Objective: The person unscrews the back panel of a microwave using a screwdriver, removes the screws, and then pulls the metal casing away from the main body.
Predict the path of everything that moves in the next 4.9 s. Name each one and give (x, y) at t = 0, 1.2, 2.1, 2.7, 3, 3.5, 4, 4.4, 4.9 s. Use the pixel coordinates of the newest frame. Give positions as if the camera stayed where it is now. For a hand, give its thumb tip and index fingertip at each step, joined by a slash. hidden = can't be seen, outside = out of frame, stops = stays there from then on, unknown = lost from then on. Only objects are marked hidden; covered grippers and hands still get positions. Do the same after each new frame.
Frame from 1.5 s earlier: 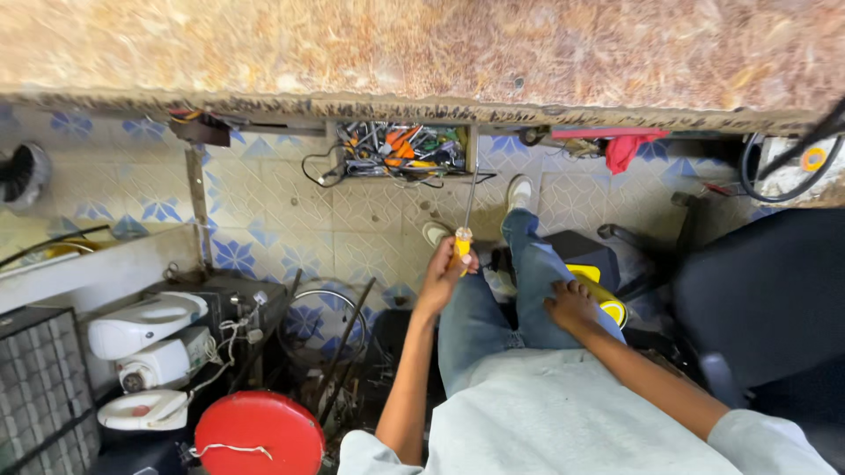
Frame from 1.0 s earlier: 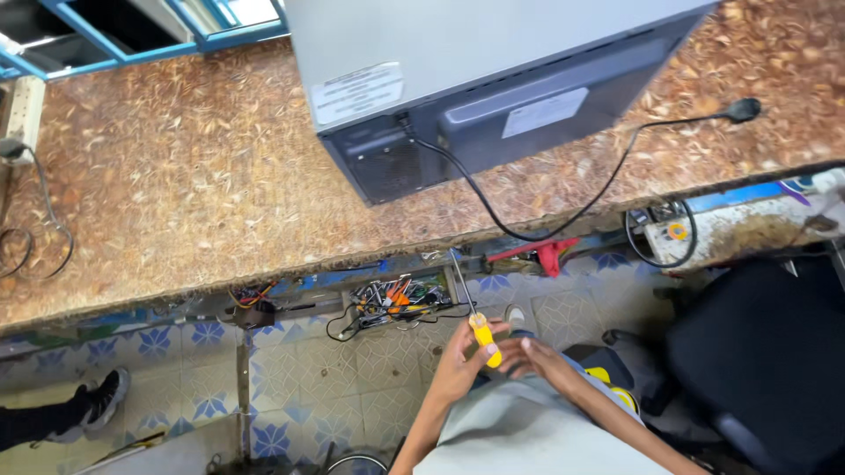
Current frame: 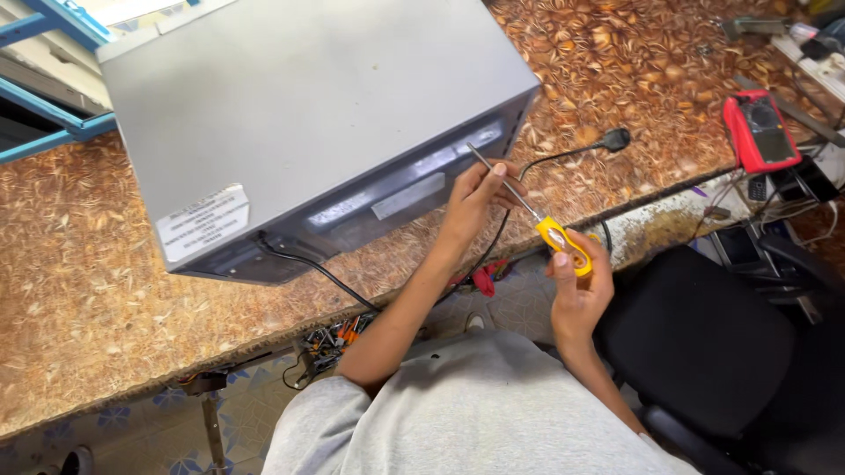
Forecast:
yellow-handled screwdriver: (545, 226) (514, 207) (511, 201) (521, 201) (519, 198) (525, 200) (523, 201) (521, 202) (516, 205)
left hand: (500, 164)/(517, 168) (484, 149)/(497, 161) (451, 138)/(468, 123) stops
right hand: (563, 251)/(572, 232) (524, 238)/(518, 207) (550, 242)/(545, 220) (550, 243)/(564, 218) (544, 231)/(562, 210) (546, 236)/(585, 213) (565, 235)/(557, 211) (572, 238)/(571, 218) (531, 247)/(553, 225)

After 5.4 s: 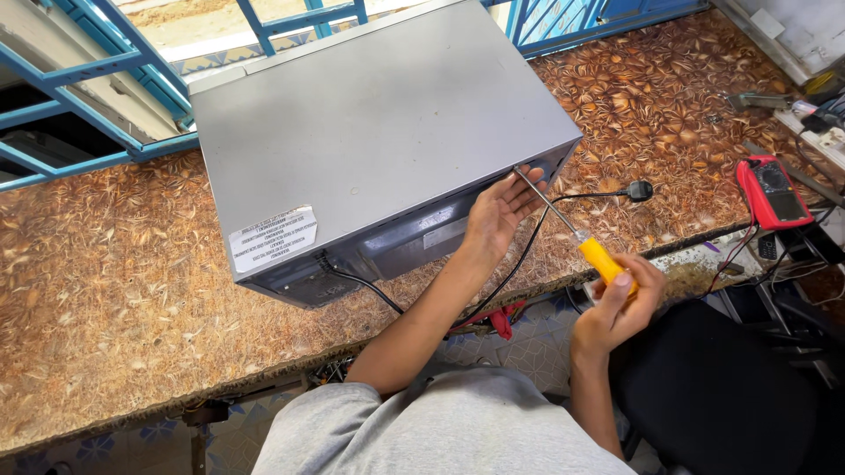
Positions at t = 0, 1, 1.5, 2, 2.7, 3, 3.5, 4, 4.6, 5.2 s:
yellow-handled screwdriver: (581, 239) (580, 237) (578, 243) (579, 243) (549, 264) (572, 254) (604, 273) (581, 262) (581, 261) (566, 268)
left hand: (512, 176)/(528, 166) (519, 165)/(527, 167) (521, 164)/(532, 167) (525, 165)/(538, 166) (522, 164)/(538, 163) (515, 175)/(536, 175) (471, 298)/(484, 279) (473, 300)/(483, 289) (480, 294)/(491, 289) (489, 291)/(501, 287)
right hand: (628, 275)/(625, 256) (608, 286)/(618, 266) (628, 281)/(620, 262) (621, 285)/(620, 260) (587, 303)/(604, 275) (604, 285)/(612, 273) (626, 293)/(635, 292) (601, 279)/(606, 279) (600, 279)/(605, 278) (587, 284)/(576, 289)

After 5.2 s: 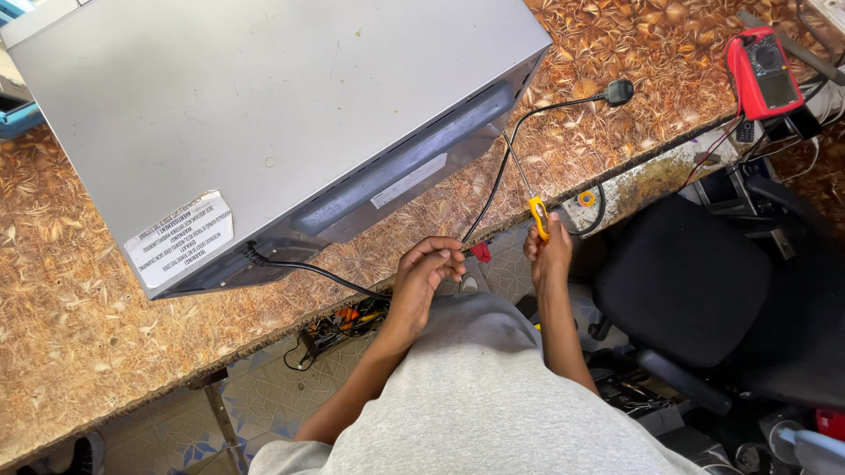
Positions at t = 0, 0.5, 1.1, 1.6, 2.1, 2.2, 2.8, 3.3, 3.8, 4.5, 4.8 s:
yellow-handled screwdriver: (533, 198) (536, 195) (546, 188) (543, 192) (552, 185) (550, 185) (552, 182) (551, 186) (559, 186) (612, 189) (612, 181)
left hand: (447, 253)/(459, 246) (445, 254)/(458, 247) (443, 254)/(456, 247) (437, 258)/(450, 250) (450, 257)/(464, 248) (467, 245)/(479, 236) (503, 138)/(503, 143) (508, 132)/(508, 136) (513, 126)/(509, 141) (507, 127)/(500, 140) (509, 130)/(510, 136)
right hand: (556, 213)/(545, 220) (565, 214)/(557, 206) (562, 207)/(574, 196) (575, 207)/(569, 200) (566, 211)/(586, 194) (591, 201)/(587, 192) (569, 209)/(587, 191) (583, 208)/(580, 198) (567, 209)/(586, 200) (633, 211)/(643, 205) (634, 199)/(642, 193)

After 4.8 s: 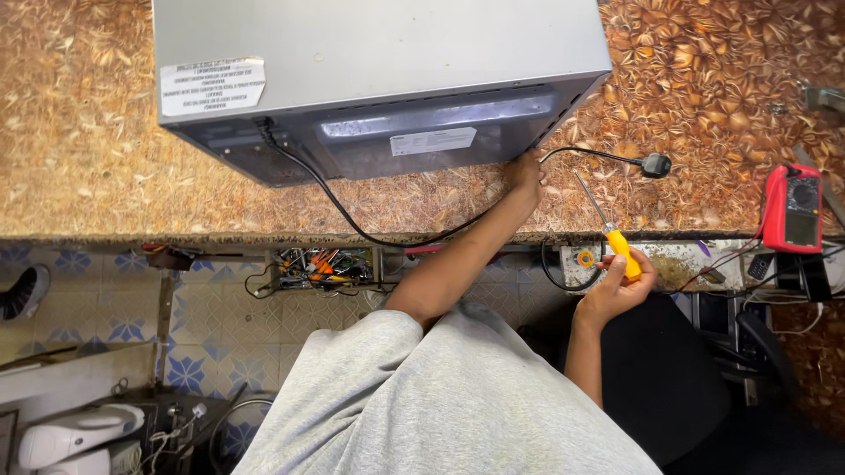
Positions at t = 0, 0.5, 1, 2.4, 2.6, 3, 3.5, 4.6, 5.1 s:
yellow-handled screwdriver: (611, 231) (601, 248) (487, 280) (260, 258) (260, 257) (234, 253) (243, 254) (237, 255) (247, 253)
left hand: (542, 153)/(540, 158) (512, 228)/(514, 242) (370, 270)/(383, 273) (231, 195)/(244, 191) (231, 195)/(242, 189) (243, 197)/(251, 192) (221, 197)/(231, 209) (219, 208)/(234, 221) (237, 219)/(237, 232)
right hand: (624, 256)/(633, 253) (629, 275)/(632, 273) (521, 277)/(514, 276) (255, 290)/(267, 270) (254, 289)/(265, 270) (237, 269)/(229, 259) (249, 274)/(265, 260) (252, 281)/(252, 284) (241, 275)/(270, 266)

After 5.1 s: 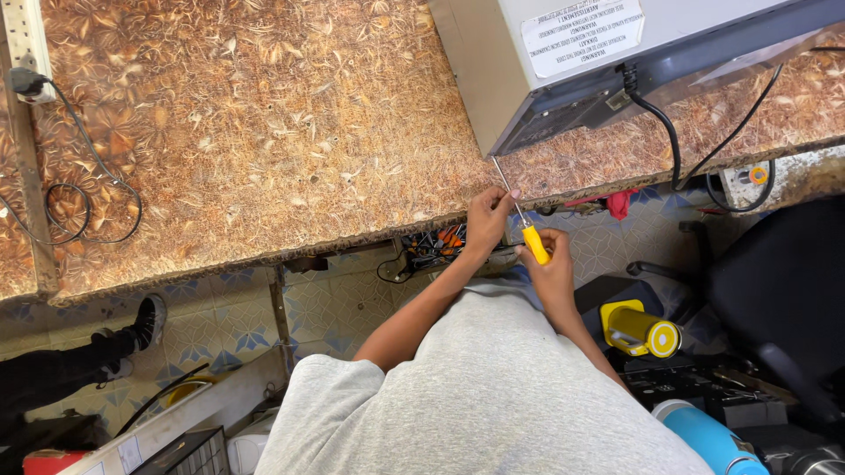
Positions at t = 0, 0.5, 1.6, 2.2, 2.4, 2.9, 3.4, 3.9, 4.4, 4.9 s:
yellow-handled screwdriver: (526, 224) (522, 225) (519, 226) (513, 229) (517, 226) (511, 229) (515, 229) (512, 231) (582, 238) (611, 203)
left hand: (516, 191)/(514, 205) (507, 189)/(521, 205) (508, 192)/(516, 202) (507, 184)/(518, 195) (503, 188)/(519, 198) (502, 187)/(516, 201) (507, 188)/(516, 198) (492, 160)/(500, 161) (495, 156)/(501, 158) (491, 190)/(498, 194)
right hand: (519, 249)/(544, 235) (522, 251)/(534, 236) (545, 238)/(520, 250) (519, 249)/(522, 249) (533, 244)/(513, 257) (537, 241)/(513, 253) (520, 248)/(521, 250) (523, 252)/(516, 248) (590, 269)/(605, 249) (618, 236)/(637, 211)

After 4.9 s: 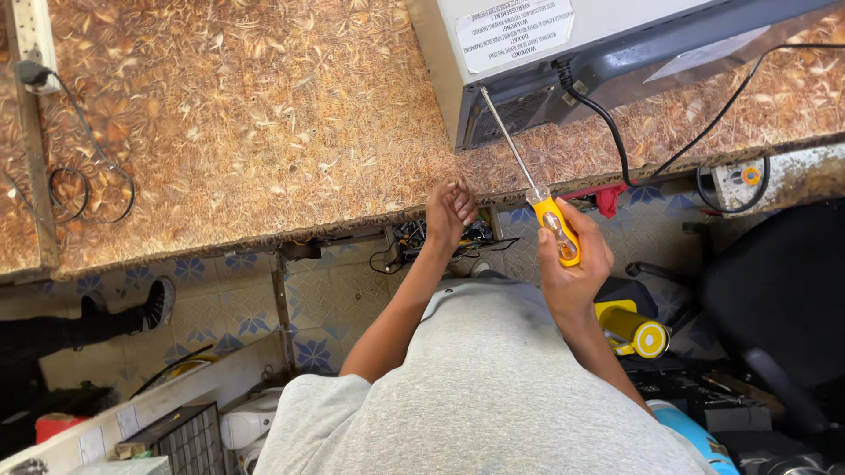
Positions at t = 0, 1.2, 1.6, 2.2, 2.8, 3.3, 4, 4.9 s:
yellow-handled screwdriver: (539, 197) (516, 198) (504, 190) (503, 187) (499, 186) (521, 190) (494, 174) (500, 173)
left hand: (453, 183)/(461, 187) (404, 176)/(409, 179) (362, 151)/(366, 157) (379, 140)/(384, 146) outside outside outside (449, 85)/(473, 77)
right hand: (544, 228)/(562, 205) (510, 236)/(523, 201) (509, 218)/(507, 195) (511, 225)/(538, 210) (495, 222)/(480, 205) (531, 231)/(536, 184) (495, 209)/(539, 216) (507, 220)/(527, 225)

